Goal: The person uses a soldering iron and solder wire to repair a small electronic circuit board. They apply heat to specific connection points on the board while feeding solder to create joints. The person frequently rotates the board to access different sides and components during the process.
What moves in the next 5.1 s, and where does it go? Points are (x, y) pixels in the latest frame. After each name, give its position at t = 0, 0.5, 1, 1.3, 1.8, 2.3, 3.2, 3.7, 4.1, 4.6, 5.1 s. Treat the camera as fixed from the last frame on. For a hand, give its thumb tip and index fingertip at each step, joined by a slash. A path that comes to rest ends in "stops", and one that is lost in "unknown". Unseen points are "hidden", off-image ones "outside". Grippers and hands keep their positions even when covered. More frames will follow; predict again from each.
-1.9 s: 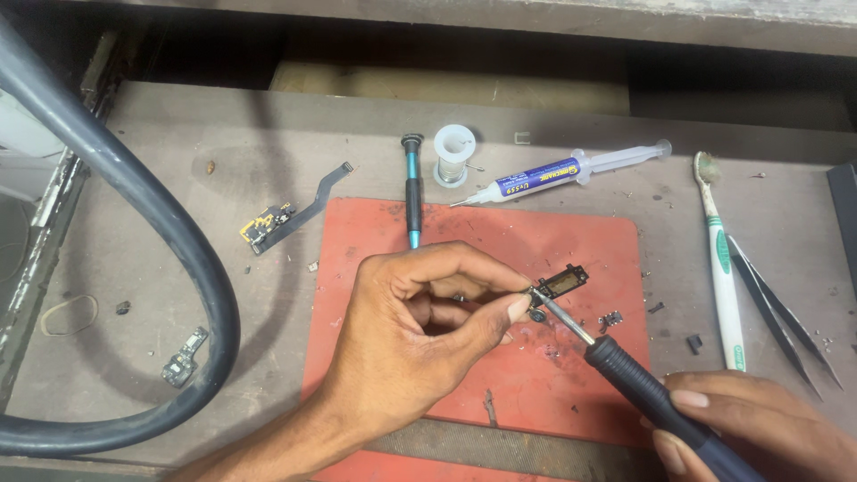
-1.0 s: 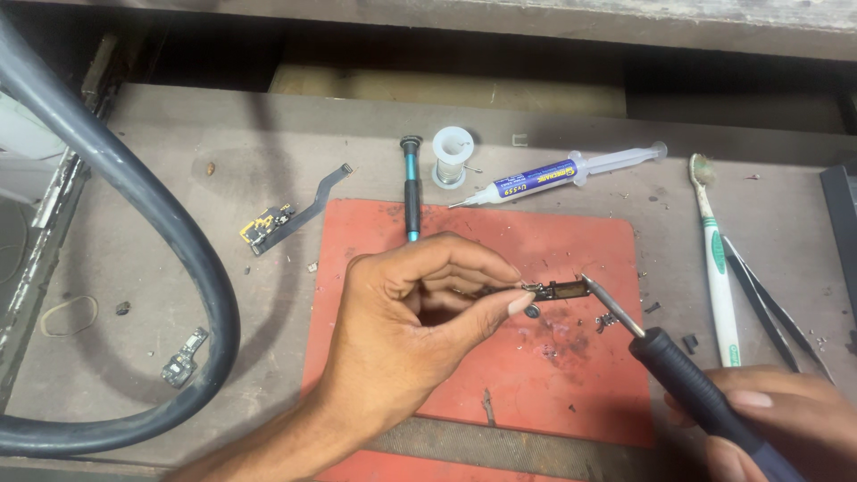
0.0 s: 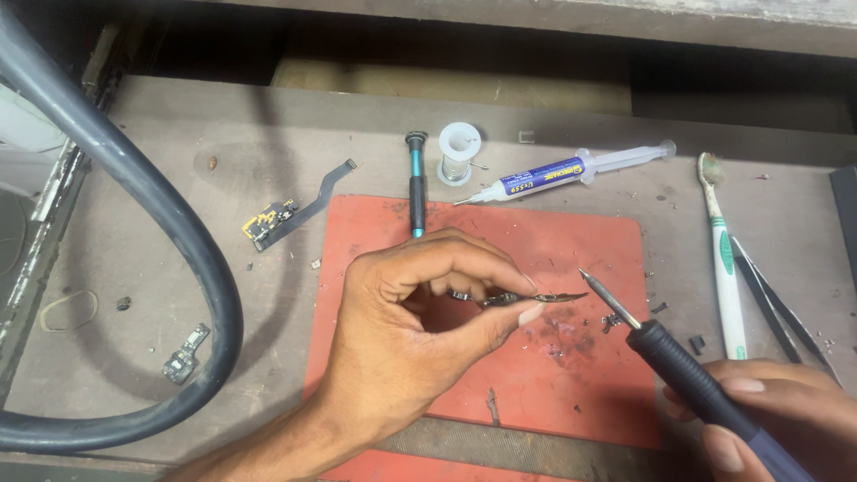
small black circuit board: (536, 299) (543, 308) (539, 304) (535, 302) (511, 293) (518, 286) (527, 307) (525, 306) (536, 306) (552, 328) (549, 337)
soldering iron: (680, 374) (680, 373) (682, 374) (699, 372) (706, 374) (697, 375) (704, 371) (704, 375) (705, 372) (711, 365) (712, 365)
left hand: (525, 318)/(527, 290) (526, 331)/(531, 310) (522, 322)/(516, 270) (520, 315)/(517, 281) (507, 285)/(527, 259) (523, 311)/(537, 268) (519, 315)/(543, 256) (517, 307)/(540, 257) (520, 321)/(540, 255) (508, 351)/(525, 366) (509, 349)/(534, 361)
right hand: (709, 409)/(736, 374) (706, 413)/(732, 375) (709, 412)/(741, 376) (739, 415)/(745, 380) (787, 417)/(756, 374) (729, 375)/(688, 391) (768, 406)/(750, 363) (773, 419)/(754, 373) (773, 410)/(766, 378) (776, 404)/(768, 372) (780, 407)/(769, 372)

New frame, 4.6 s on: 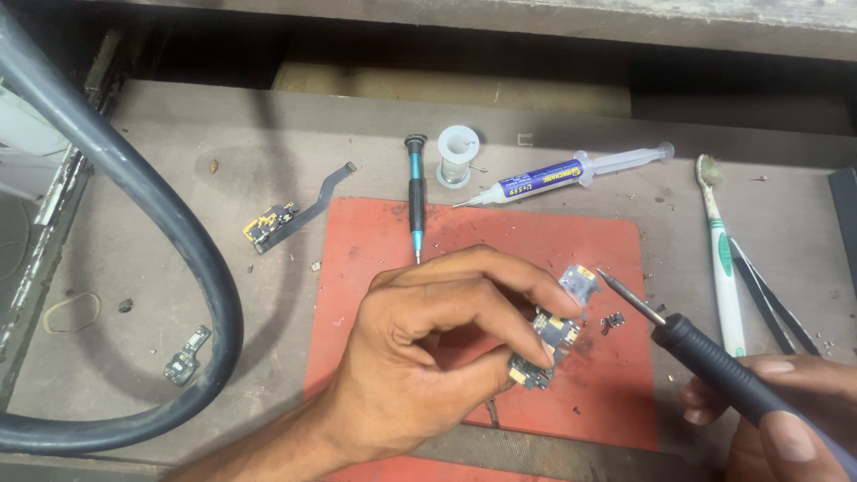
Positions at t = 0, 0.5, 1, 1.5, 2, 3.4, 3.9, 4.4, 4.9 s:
small black circuit board: (554, 328) (552, 338) (553, 365) (543, 325) (530, 284) (519, 293) (519, 303) (513, 303) (508, 306)
soldering iron: (714, 366) (714, 365) (714, 367) (714, 373) (720, 374) (700, 363) (672, 376) (663, 381) (657, 381)
left hand: (510, 351)/(528, 367) (512, 350)/(537, 362) (526, 366)/(542, 379) (520, 338)/(536, 334) (519, 315)/(534, 284) (506, 283)/(513, 267) (505, 282)/(513, 269) (504, 280)/(504, 278) (506, 282)/(500, 283)
right hand: (779, 405)/(771, 372) (783, 407)/(772, 372) (782, 410)/(770, 371) (800, 417)/(771, 378) (806, 426)/(774, 378) (768, 401)/(752, 359) (710, 397)/(722, 370) (699, 405)/(718, 372) (688, 403)/(711, 370)

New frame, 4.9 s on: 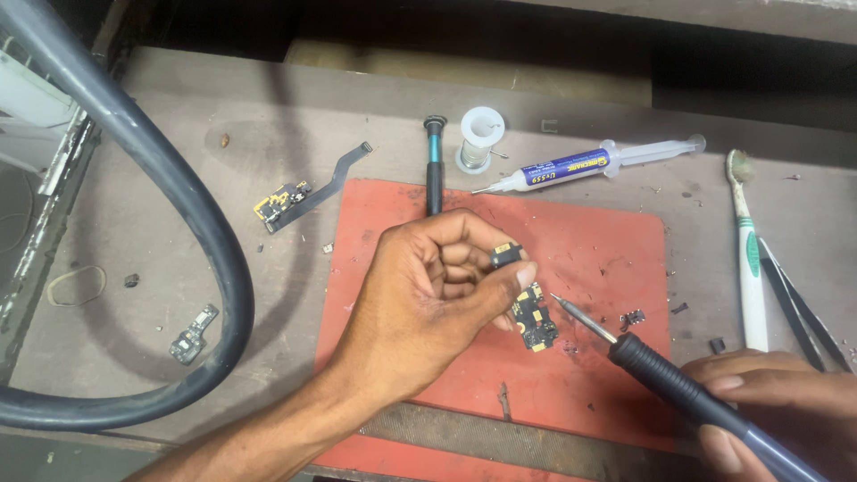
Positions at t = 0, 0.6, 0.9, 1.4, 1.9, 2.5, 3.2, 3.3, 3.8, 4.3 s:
small black circuit board: (525, 299) (519, 302) (518, 301) (519, 301) (519, 302) (520, 304) (527, 302) (534, 302) (560, 299) (562, 285)
soldering iron: (671, 383) (656, 386) (653, 385) (656, 385) (653, 387) (653, 388) (706, 369) (711, 364) (729, 364) (723, 366)
left hand: (524, 274)/(517, 275) (518, 275)/(520, 271) (516, 272)/(517, 269) (517, 274)/(518, 271) (516, 275)/(517, 272) (519, 278)/(518, 274) (522, 279)/(527, 276) (527, 281)/(530, 273) (532, 317)/(541, 299) (541, 337)/(549, 290)
right hand: (702, 407)/(728, 375) (671, 419)/(703, 383) (670, 413)/(709, 383) (669, 413)/(707, 383) (665, 411)/(700, 385) (667, 417)/(700, 382) (791, 397)/(748, 353) (814, 397)/(758, 358) (842, 389)/(769, 352) (800, 405)/(773, 358)

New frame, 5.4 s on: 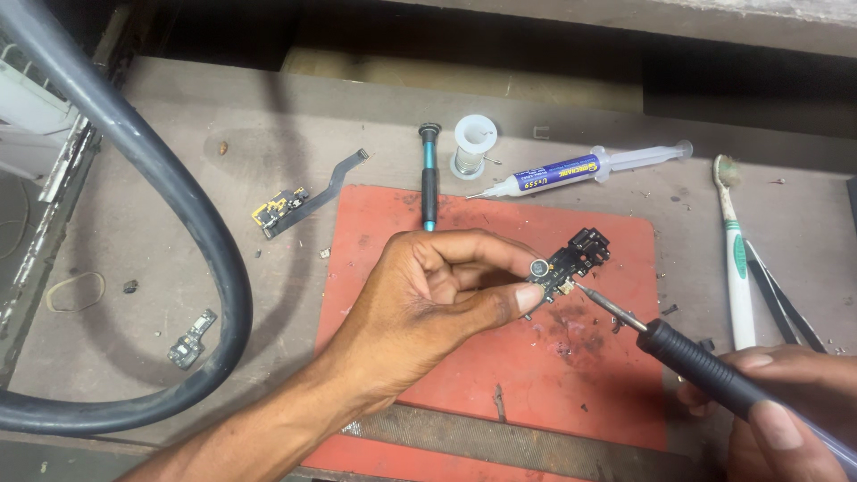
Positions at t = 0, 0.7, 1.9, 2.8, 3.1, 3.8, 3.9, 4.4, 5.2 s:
small black circuit board: (561, 269) (554, 271) (543, 272) (544, 271) (545, 271) (551, 276) stops
soldering iron: (702, 370) (690, 370) (675, 378) (671, 377) (673, 379) (688, 377) (685, 375) stops
right hand: (768, 396)/(753, 357) (746, 404)/(746, 382) (695, 405)/(728, 377) (686, 411)/(715, 386) (692, 411)/(722, 386) (731, 402)/(733, 373) (733, 396)/(732, 369) (737, 397)/(711, 366) (712, 398)/(717, 371)

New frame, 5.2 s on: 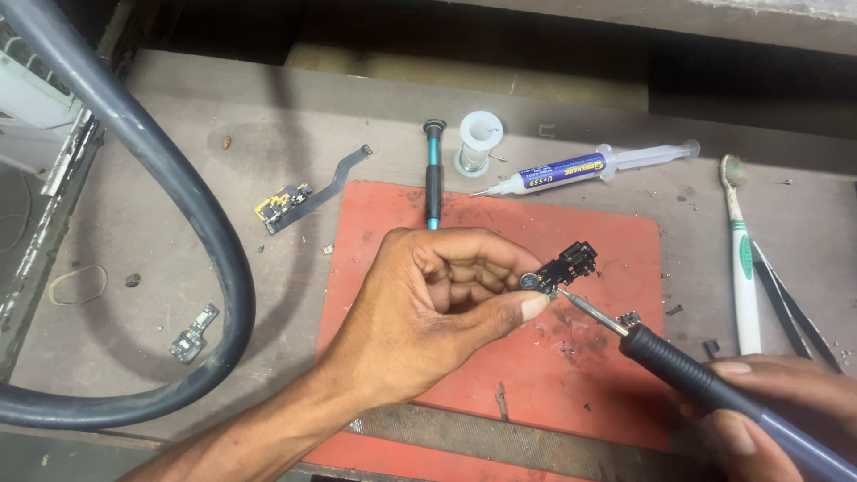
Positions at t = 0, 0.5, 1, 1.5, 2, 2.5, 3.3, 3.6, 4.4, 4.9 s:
soldering iron: (683, 374) (676, 379) (680, 383) (673, 382) (665, 383) stops
right hand: (715, 399)/(721, 371) (724, 383)/(700, 385) (711, 422)/(718, 396) (717, 379)/(731, 445) (681, 414)/(722, 382) (689, 428)/(716, 381) (718, 434)/(715, 389) (717, 394)/(702, 409) (709, 433)/(701, 389) (698, 438)/(702, 388)

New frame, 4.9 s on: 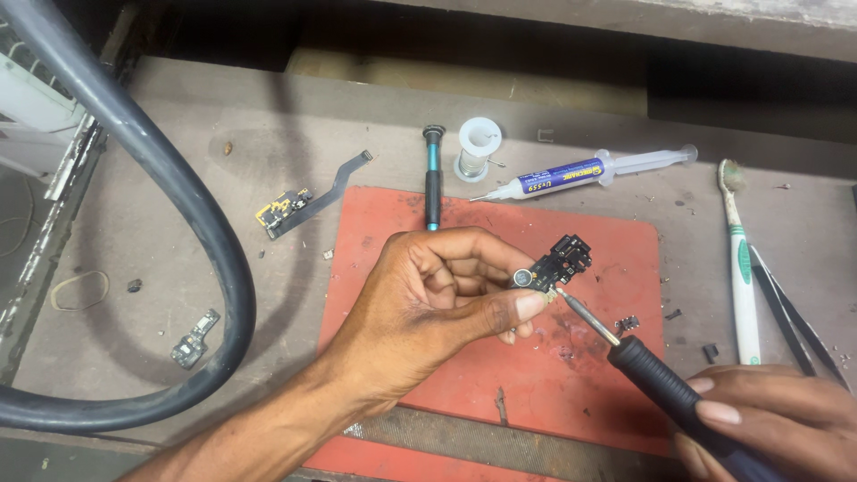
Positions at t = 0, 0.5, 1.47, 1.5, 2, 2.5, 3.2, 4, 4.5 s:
small black circuit board: (549, 270) (550, 271) (552, 271) (552, 271) (546, 272) (526, 288) (541, 298) stops
soldering iron: (664, 388) (664, 389) (664, 389) (666, 389) (692, 384) (697, 363) (676, 364) (677, 363) (665, 367)
white solder wire spool: (477, 149) (477, 149) (477, 149) (477, 149) (477, 149) (477, 149) (490, 147) (525, 202) (548, 266)
left hand: (534, 307)/(542, 285) (532, 307)/(543, 286) (535, 307)/(545, 286) (535, 307)/(546, 286) (534, 306)/(539, 266) (538, 324)/(538, 277) (487, 179)/(496, 96) (536, 219)/(577, 162) (535, 296)/(573, 241)
right hand: (701, 440)/(704, 390) (703, 439)/(710, 390) (712, 436)/(704, 390) (712, 435)/(699, 390) (722, 426)/(747, 371) (732, 391)/(735, 366) (715, 391)/(724, 370) (714, 388)/(725, 367) (699, 385)/(712, 368)

